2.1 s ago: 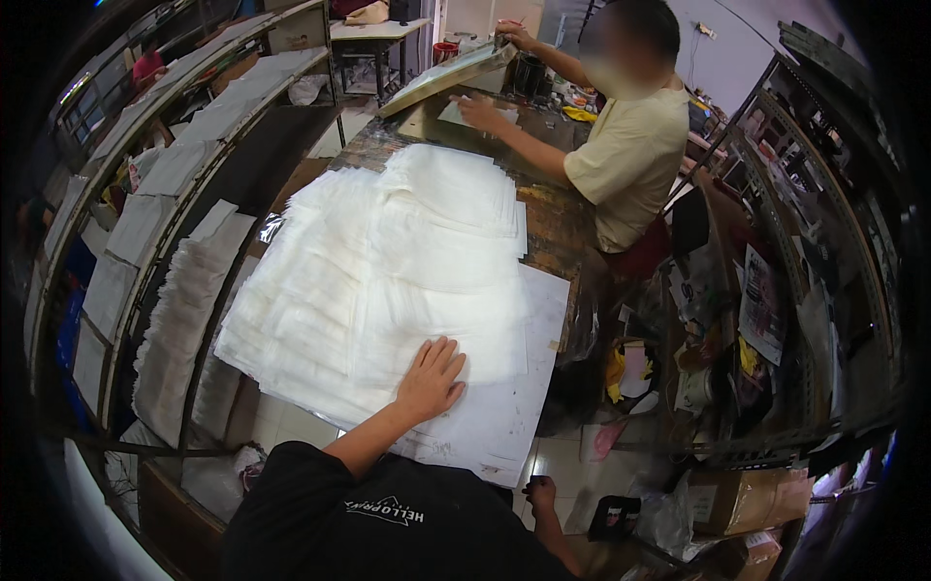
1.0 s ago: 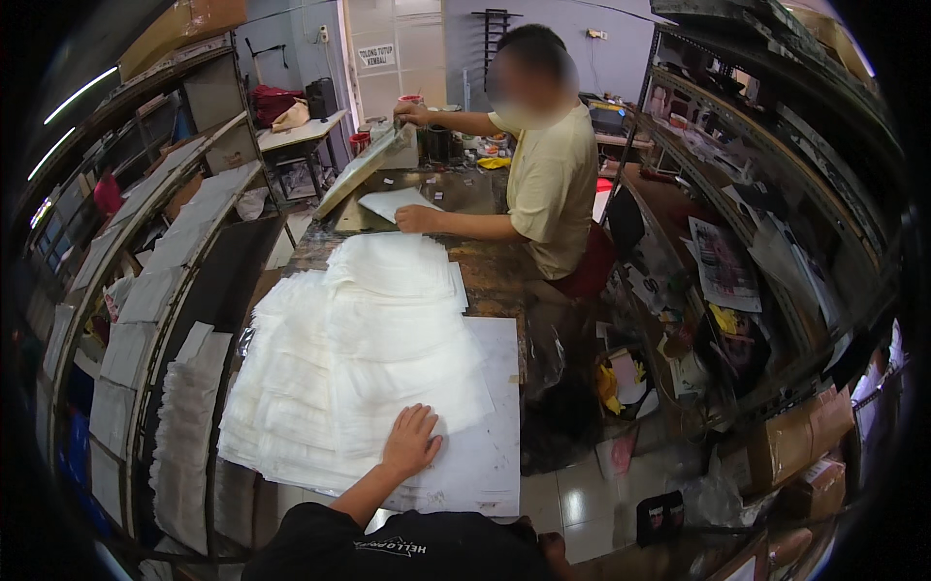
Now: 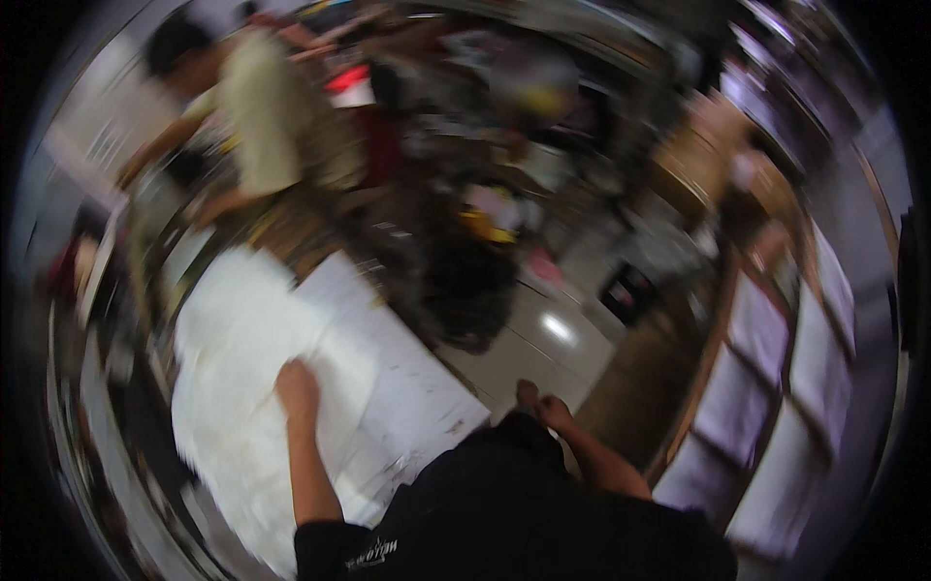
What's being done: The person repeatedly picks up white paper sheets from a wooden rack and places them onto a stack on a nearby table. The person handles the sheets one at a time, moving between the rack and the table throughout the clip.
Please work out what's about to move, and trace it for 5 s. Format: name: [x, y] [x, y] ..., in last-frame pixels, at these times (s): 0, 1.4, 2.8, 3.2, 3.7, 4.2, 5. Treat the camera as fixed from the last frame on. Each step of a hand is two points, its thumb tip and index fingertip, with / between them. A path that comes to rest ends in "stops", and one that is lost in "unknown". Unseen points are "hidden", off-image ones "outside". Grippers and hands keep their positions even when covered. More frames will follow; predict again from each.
white printed sheet: [313, 337] [761, 391] hidden hidden hidden hidden hidden
white printed sheet: [186, 254] [186, 254] [186, 254] [186, 254] [186, 254] [186, 254] [325, 336]
left hand: [303, 370]/[302, 372] [458, 389]/[454, 381] [481, 391]/[481, 381] [379, 403]/[363, 391] [381, 401]/[365, 389] [351, 389]/[335, 379] [312, 347]/[312, 349]
right hand: [533, 401]/[538, 402] [747, 461]/[746, 465] [588, 386]/[587, 391] [560, 402]/[561, 406] [547, 378]/[551, 376] [554, 397]/[558, 396] [551, 406]/[551, 407]

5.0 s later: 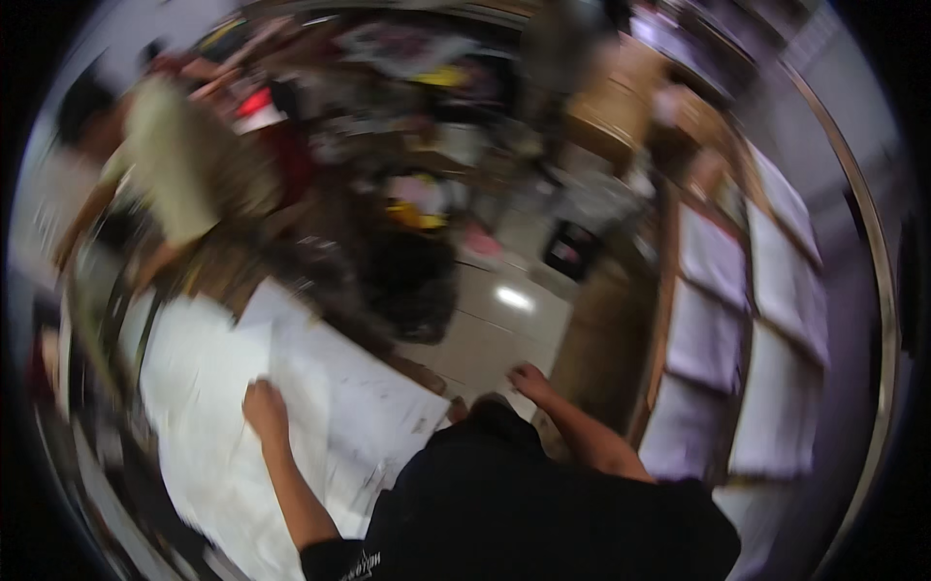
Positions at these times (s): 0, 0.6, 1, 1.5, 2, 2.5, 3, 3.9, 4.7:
white printed sheet: [276, 356] [547, 325] [654, 315] [707, 337] [703, 339] [702, 349] stops
left hand: [266, 370]/[267, 372] [508, 378]/[507, 366] [451, 369]/[451, 354] [408, 382]/[403, 369] [409, 381]/[403, 368] [417, 385]/[411, 373] [424, 381]/[416, 369] [330, 474]/[323, 462] [349, 463]/[342, 448]
right hand: [517, 377]/[519, 378] [515, 359]/[514, 357] [657, 344]/[663, 341] [684, 377]/[688, 384] [680, 376]/[682, 383] [639, 354]/[641, 354] [536, 391]/[539, 394] [487, 423]/[494, 415] [506, 447]/[512, 442]

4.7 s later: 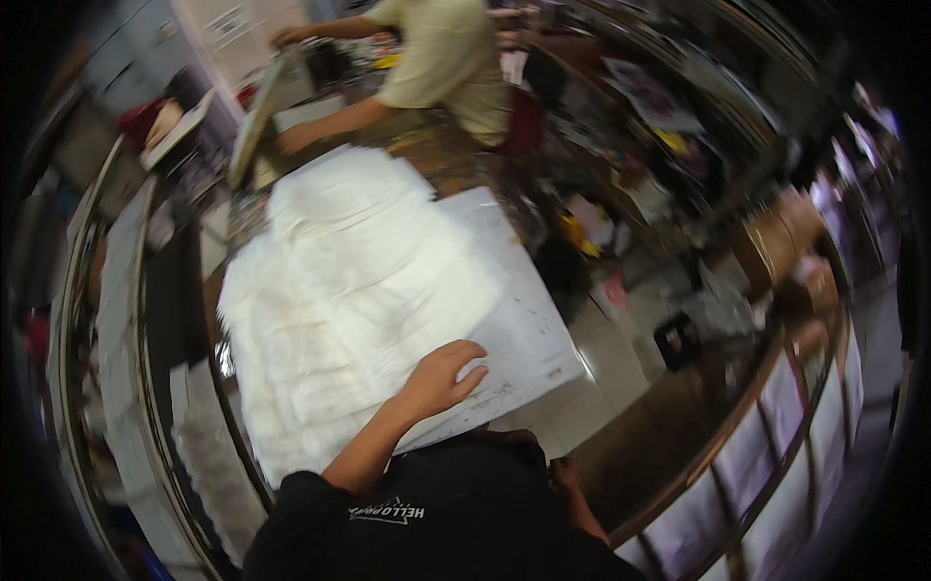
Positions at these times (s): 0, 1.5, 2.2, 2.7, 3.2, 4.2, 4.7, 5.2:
white printed sheet: [308, 116] [476, 258] [586, 459] [729, 471] [726, 509] hidden hidden hidden
left hand: [481, 369]/[480, 354] [503, 328]/[500, 329] [572, 496]/[580, 486] [502, 474]/[501, 468] [470, 485]/[466, 478] [554, 461]/[552, 451] [488, 363]/[486, 350] [454, 336]/[457, 326]
right hand: [549, 459]/[552, 460] [604, 390]/[600, 388] [598, 483]/[602, 477] [692, 545]/[692, 547] [672, 580]/outside [644, 471]/[645, 470] [567, 452]/[565, 456] [552, 440]/[556, 438]

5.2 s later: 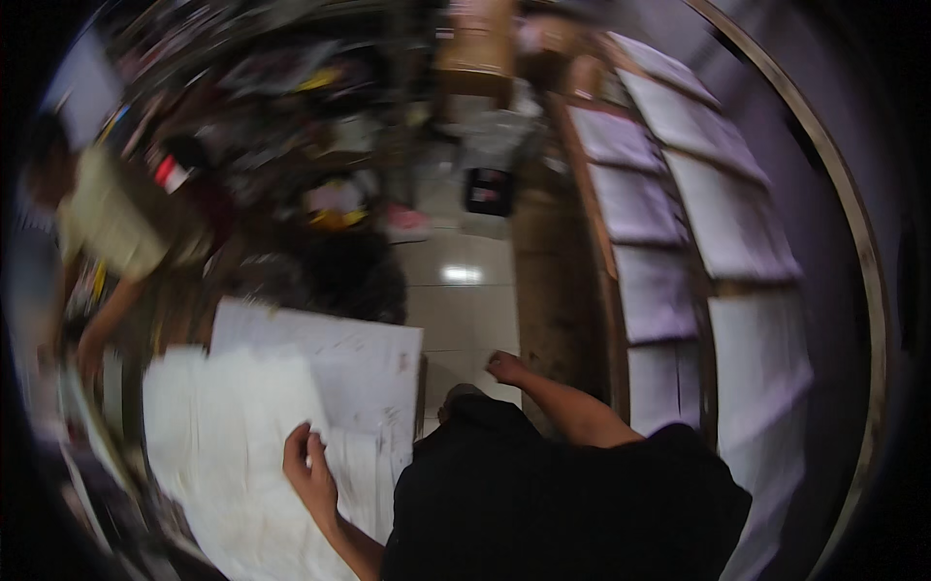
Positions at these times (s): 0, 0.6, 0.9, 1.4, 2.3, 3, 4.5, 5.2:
white printed sheet: hidden [98, 431] [98, 431] [98, 431] [228, 368] [350, 390] [595, 294] [658, 296]
left hand: [315, 432]/[310, 421] [322, 437]/[312, 424] [311, 463]/[302, 451] [284, 477]/[273, 469] [259, 395]/[259, 395] [460, 427]/[452, 411] [350, 390]/[360, 382] [355, 389]/[363, 383]
right hand: [492, 371]/[494, 365] [531, 391]/[532, 385] [502, 362]/[504, 359] [489, 372]/[492, 365] [504, 368]/[503, 369] [388, 369]/[382, 367] [618, 303]/[626, 296] [657, 334]/[660, 336]

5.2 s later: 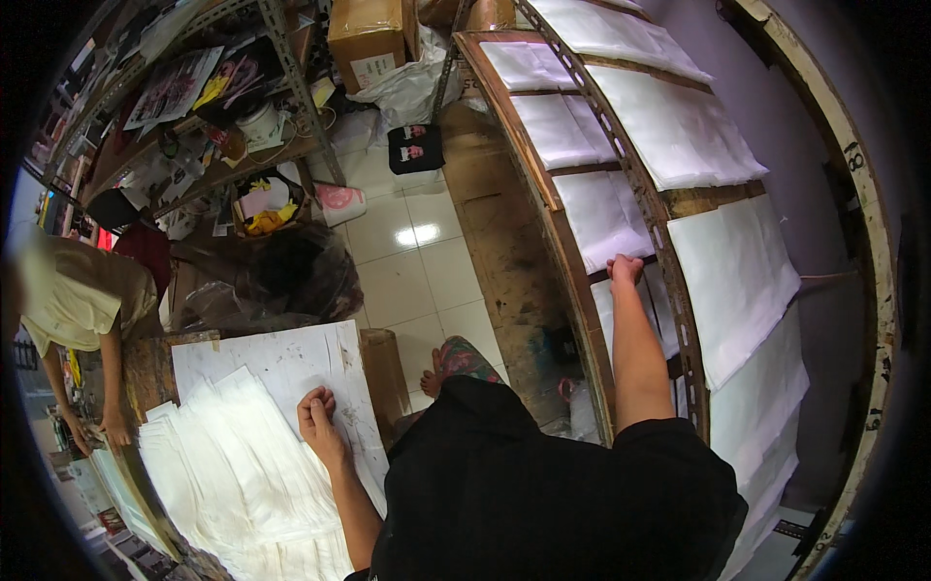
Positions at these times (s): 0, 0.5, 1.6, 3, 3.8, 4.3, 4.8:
white printed sheet: [129, 528] [129, 528] [129, 528] [388, 343] [659, 316] [668, 314] [667, 323]
left hand: [312, 399]/[318, 391] [314, 399]/[320, 391] [280, 496]/[274, 489] [441, 390]/[433, 389] [503, 489]/[495, 484] [501, 485]/[492, 481] [501, 480]/[492, 478]
right hand: [616, 255]/[620, 256] [617, 257]/[624, 260] [449, 304]/[450, 300] [437, 379]/[436, 375] [696, 331]/[697, 332] [693, 337]/[695, 339] [683, 340]/[689, 338]

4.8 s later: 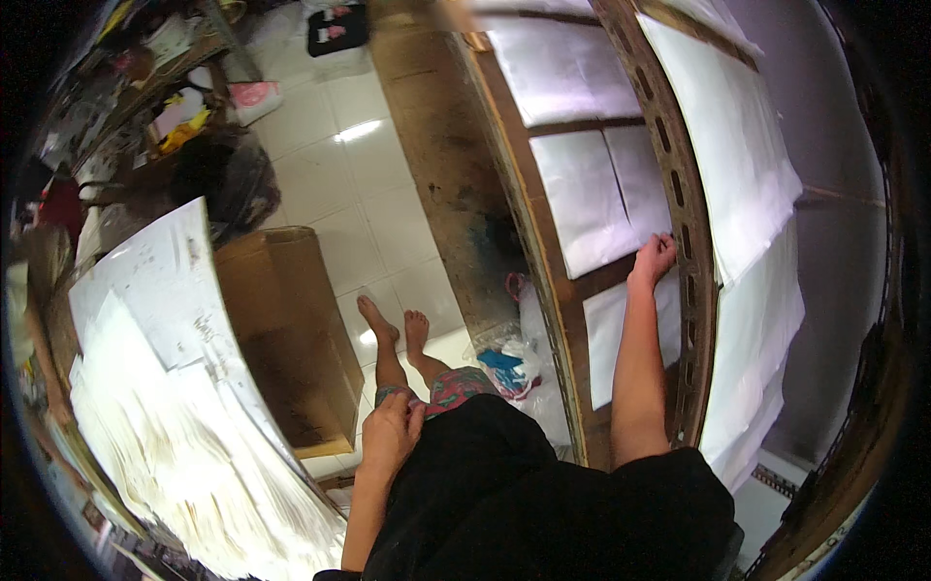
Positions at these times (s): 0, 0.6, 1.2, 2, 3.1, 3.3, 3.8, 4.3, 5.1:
white printed sheet: hidden hidden hidden hidden [233, 242] [293, 289] [614, 196] [612, 222] [611, 228]
left hand: [421, 407]/[410, 403] [306, 396]/[284, 380] [166, 455]/[155, 445] [124, 455]/[117, 459] [303, 307]/[297, 304] [380, 342]/[369, 322] [358, 378]/[345, 361] [388, 404]/[376, 387] [401, 408]/[387, 394]
right hand: [653, 234]/[660, 233] [408, 220]/[407, 213] [422, 259]/[426, 254] [388, 257]/[395, 250] [303, 318]/[294, 267] [399, 282]/[394, 277] [602, 229]/[614, 227] [597, 243]/[608, 247] [434, 325]/[439, 324]

